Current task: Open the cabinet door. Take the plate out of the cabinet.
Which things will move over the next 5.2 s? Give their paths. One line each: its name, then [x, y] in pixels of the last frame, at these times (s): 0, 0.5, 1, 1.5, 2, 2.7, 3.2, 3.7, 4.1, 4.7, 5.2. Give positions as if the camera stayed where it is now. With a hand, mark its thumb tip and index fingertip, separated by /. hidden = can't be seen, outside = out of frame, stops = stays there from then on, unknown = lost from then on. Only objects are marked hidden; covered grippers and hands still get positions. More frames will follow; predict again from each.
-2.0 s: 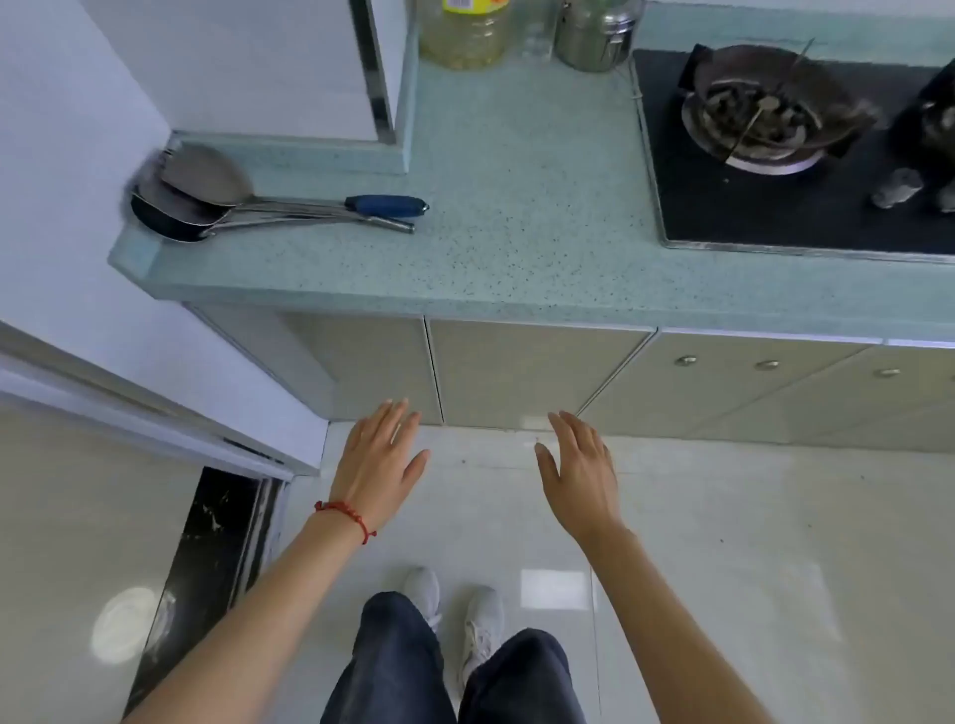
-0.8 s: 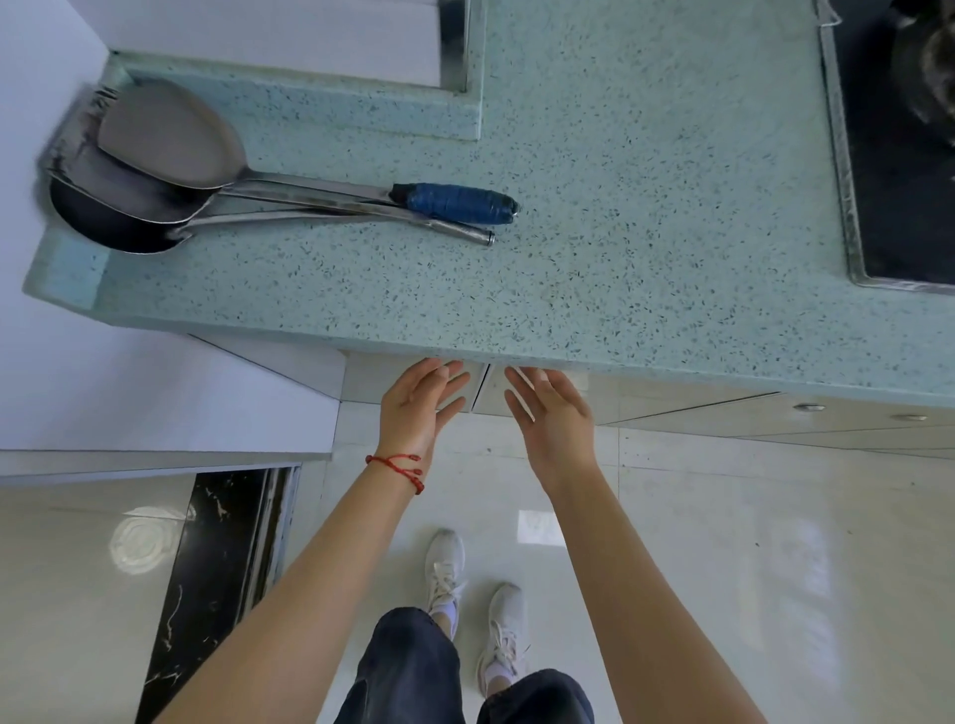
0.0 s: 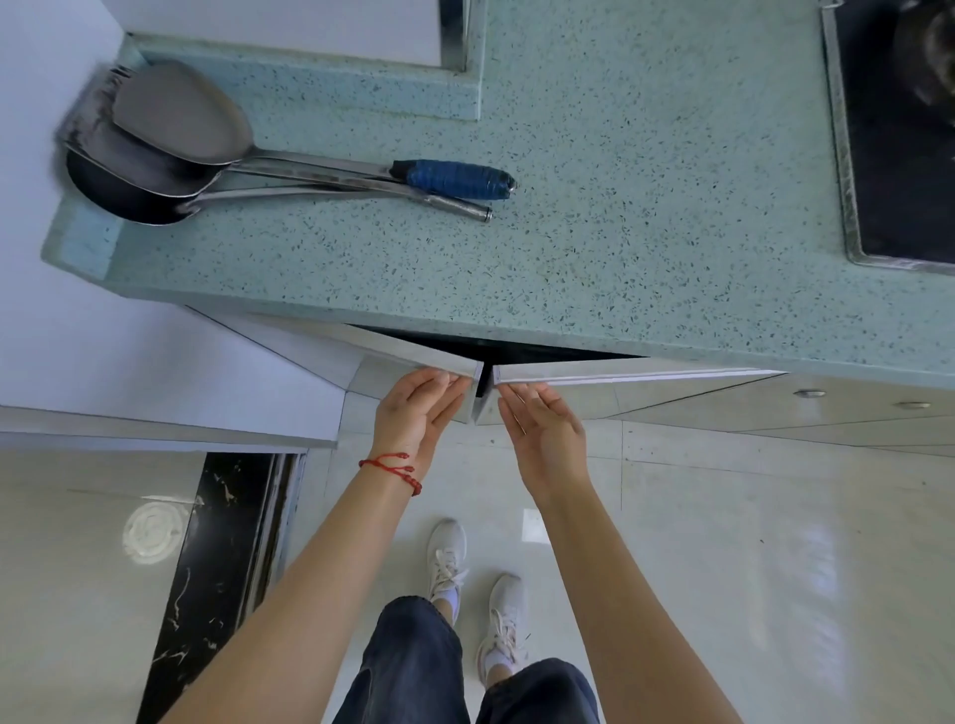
beige cabinet door: [385, 373] [347, 390] [318, 402] [297, 411] [295, 411] [292, 407] [375, 407] stops
beige cabinet door: [604, 388] [626, 412] [646, 452] [655, 485] [674, 494] [688, 502] [694, 438] stops
left hand: [448, 376]/[447, 371] [417, 440]/[411, 445] [353, 522]/[351, 532] [280, 593]/[283, 588] [231, 625]/[219, 607] [205, 635]/[198, 621] [250, 666]/[240, 622] [419, 630]/[414, 574] [481, 537]/[470, 496] [501, 428]/[496, 400] [510, 385]/[507, 363]
right hand: [516, 394]/[524, 386] [533, 456]/[540, 470] [591, 563]/[604, 578] [652, 633]/[664, 660] [692, 665]/[700, 672] outside/[777, 699] outside/[741, 702] [600, 646]/[620, 592] [620, 543]/[632, 504] [579, 434]/[590, 411] [555, 396]/[566, 379]

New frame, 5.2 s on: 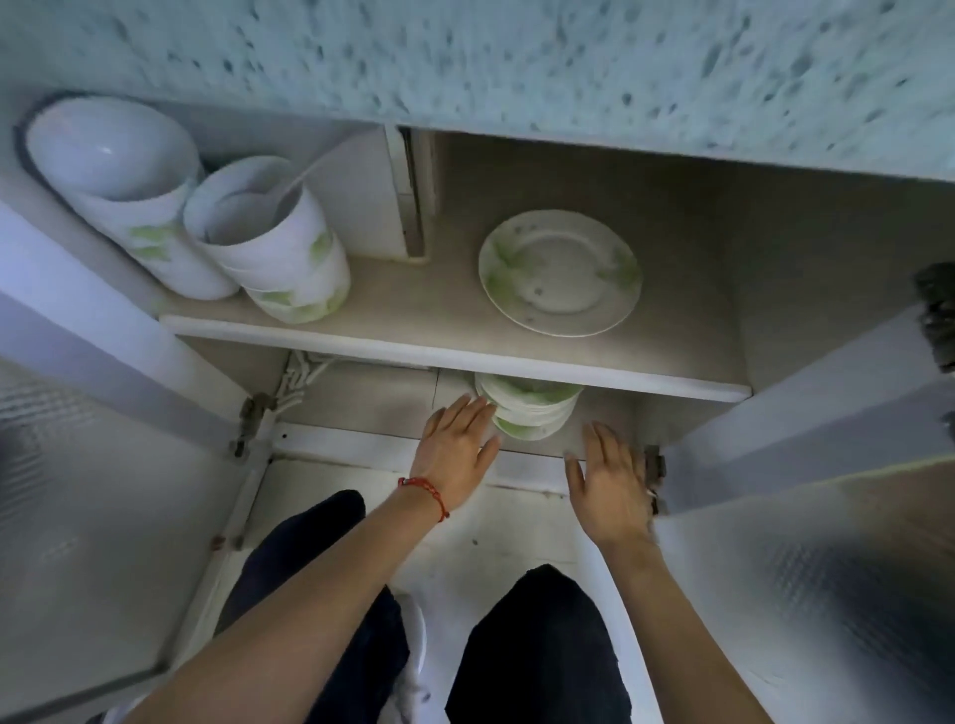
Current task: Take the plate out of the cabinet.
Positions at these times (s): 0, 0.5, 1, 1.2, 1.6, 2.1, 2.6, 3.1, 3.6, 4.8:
white plate with green flowers: [530, 384] [530, 384] [530, 384] [533, 386] [531, 387] [531, 394] [533, 406] [534, 420] [537, 435] [533, 469]
left hand: [494, 433]/[490, 399] [506, 425]/[499, 395] [498, 391]/[481, 369] [499, 382]/[479, 362] [497, 384]/[486, 370] [494, 393]/[491, 377] [495, 406]/[498, 392] [487, 403]/[491, 400] [481, 411]/[484, 404] [465, 463]/[470, 455]
right hand: [571, 455]/[588, 428] [558, 435]/[570, 412] [562, 398]/[577, 387] [564, 391]/[579, 381] [560, 393]/[572, 377] [560, 403]/[567, 386] [562, 412]/[568, 396] [572, 428]/[577, 406] [581, 442]/[589, 416] [590, 492]/[588, 471]

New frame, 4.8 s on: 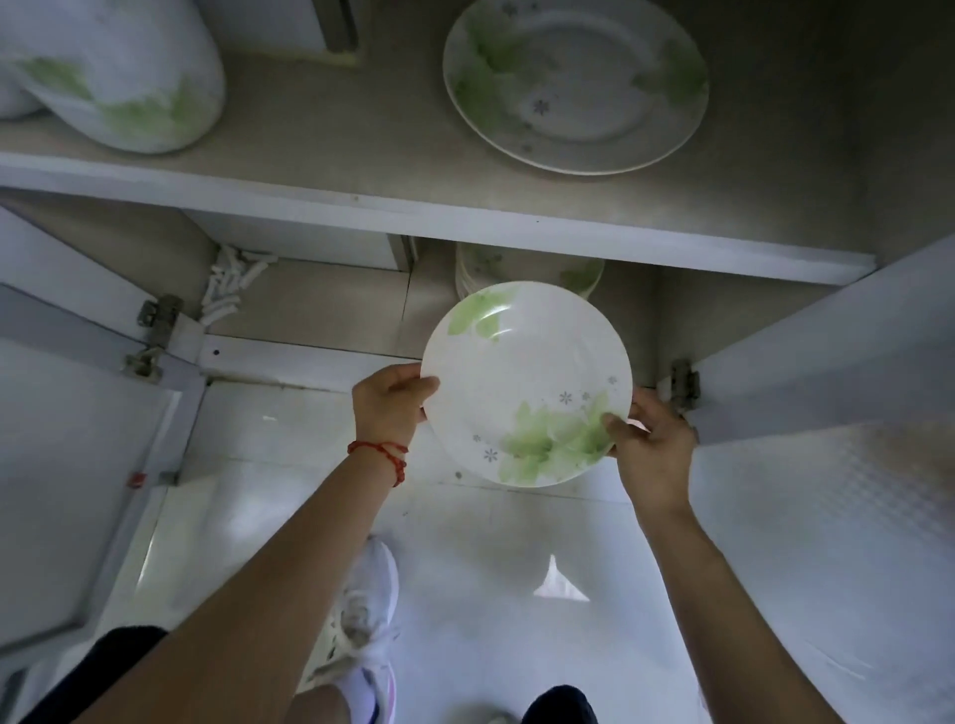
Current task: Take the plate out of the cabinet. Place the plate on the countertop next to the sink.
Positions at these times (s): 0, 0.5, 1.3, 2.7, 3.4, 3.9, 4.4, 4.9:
white plate with green flowers: [525, 384] [527, 494] hidden hidden hidden hidden hidden hidden
left hand: [434, 383]/[440, 371] [367, 498]/[368, 477] unknown
right hand: [605, 421]/[602, 393] [664, 554]/[667, 484] unknown

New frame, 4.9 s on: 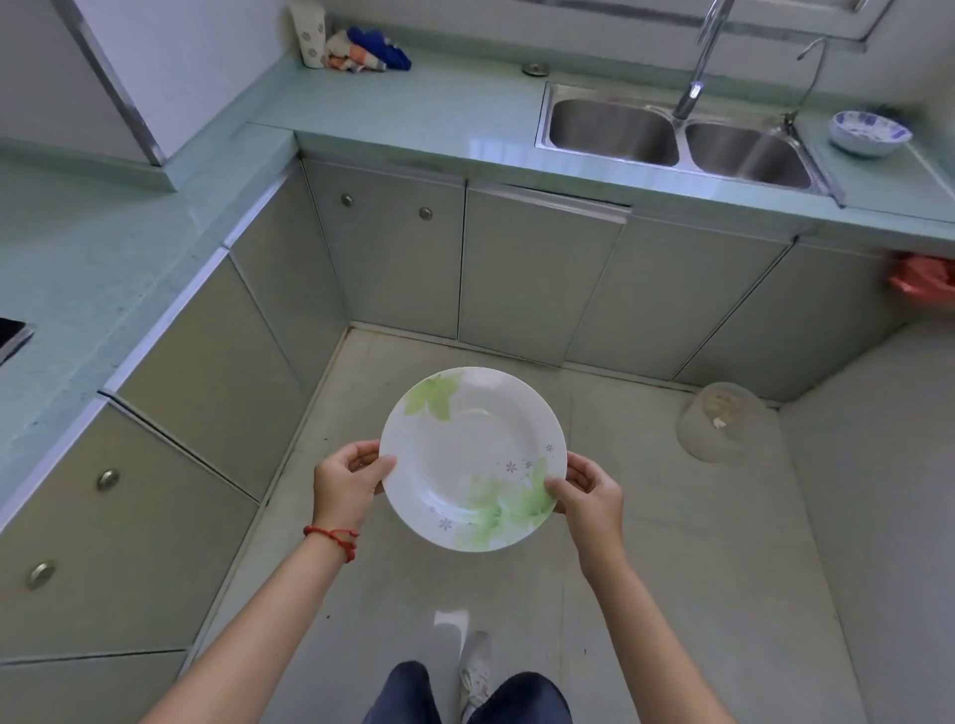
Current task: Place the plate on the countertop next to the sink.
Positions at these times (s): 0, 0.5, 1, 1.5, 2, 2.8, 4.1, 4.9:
white plate with green flowers: [473, 458] [477, 310] [465, 208] [487, 152] [478, 117] [465, 102] [467, 100] [467, 92]
left hand: [392, 457]/[389, 445] [414, 309]/[411, 302] [413, 208]/[412, 197] [442, 153]/[439, 150] [438, 118]/[436, 111] [430, 105]/[427, 103] [433, 98]/[429, 99] [435, 92]/[429, 93]
right hand: [549, 484]/[550, 457] [536, 332]/[536, 309] [514, 231]/[517, 209] [529, 164]/[530, 148] [515, 129]/[515, 118] [498, 112]/[498, 98] [499, 108]/[502, 102] [491, 101]/[502, 99]

